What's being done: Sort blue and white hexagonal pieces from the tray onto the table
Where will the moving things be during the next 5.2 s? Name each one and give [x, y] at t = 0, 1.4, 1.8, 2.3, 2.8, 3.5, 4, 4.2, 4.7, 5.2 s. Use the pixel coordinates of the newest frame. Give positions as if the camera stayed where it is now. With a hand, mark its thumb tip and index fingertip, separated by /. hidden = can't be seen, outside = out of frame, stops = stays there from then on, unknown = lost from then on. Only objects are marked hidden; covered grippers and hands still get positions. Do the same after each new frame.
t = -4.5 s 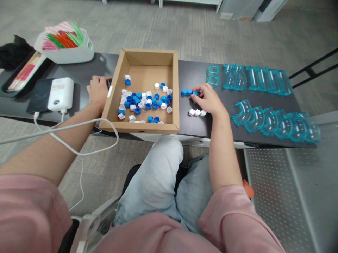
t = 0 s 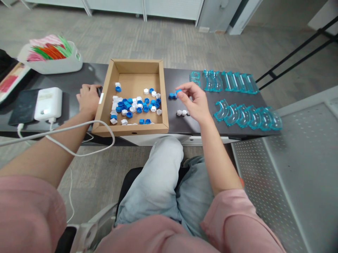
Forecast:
blue hexagonal piece: [148, 122] [148, 122] [148, 122] [148, 122] [146, 118] [187, 95] [183, 95] stops
blue hexagonal piece: [142, 122] [142, 122] [142, 122] [142, 122] [142, 122] [142, 122] [142, 122] [142, 122] [140, 122] [184, 82]
left hand: [108, 93]/[100, 87] [105, 93]/[99, 86] [100, 91]/[99, 87] [102, 92]/[99, 87] [106, 94]/[100, 87] [103, 93]/[99, 88] [105, 93]/[99, 87] [105, 91]/[99, 87] [111, 94]/[101, 87] [103, 91]/[98, 87]
right hand: [174, 91]/[173, 90] [181, 99]/[179, 92] [179, 100]/[178, 91] [148, 121]/[144, 122] [147, 120]/[143, 120] [185, 98]/[185, 94] [183, 90]/[182, 84] [157, 102]/[153, 100] [139, 122]/[138, 124] [185, 87]/[180, 77]

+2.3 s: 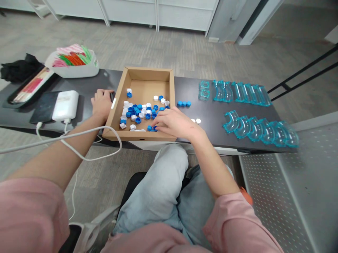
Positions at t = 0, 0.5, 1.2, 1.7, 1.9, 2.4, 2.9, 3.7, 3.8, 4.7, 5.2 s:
blue hexagonal piece: [155, 128] [154, 125] [195, 104] [193, 104] [193, 104] [193, 104] [193, 104] [191, 102] [190, 101] hidden hidden
blue hexagonal piece: [149, 128] [149, 128] [149, 128] [149, 128] [149, 128] [148, 128] [194, 92] [194, 105] hidden hidden hidden
left hand: [115, 97]/[112, 92] [117, 99]/[112, 92] [115, 98]/[111, 93] [117, 98]/[111, 92] [117, 96]/[112, 92] [122, 99]/[113, 92] [116, 96]/[111, 92] [112, 96]/[110, 93] [115, 96]/[110, 93] [120, 97]/[114, 92] [124, 100]/[115, 92]
right hand: [156, 128]/[152, 129] [155, 127]/[151, 127] [193, 107]/[194, 103] [192, 100]/[191, 94] [167, 111]/[163, 108] [147, 128]/[145, 130] [195, 97]/[190, 87] [183, 109]/[187, 99] [179, 110]/[185, 98] [176, 105]/[175, 100] [158, 118]/[154, 118]

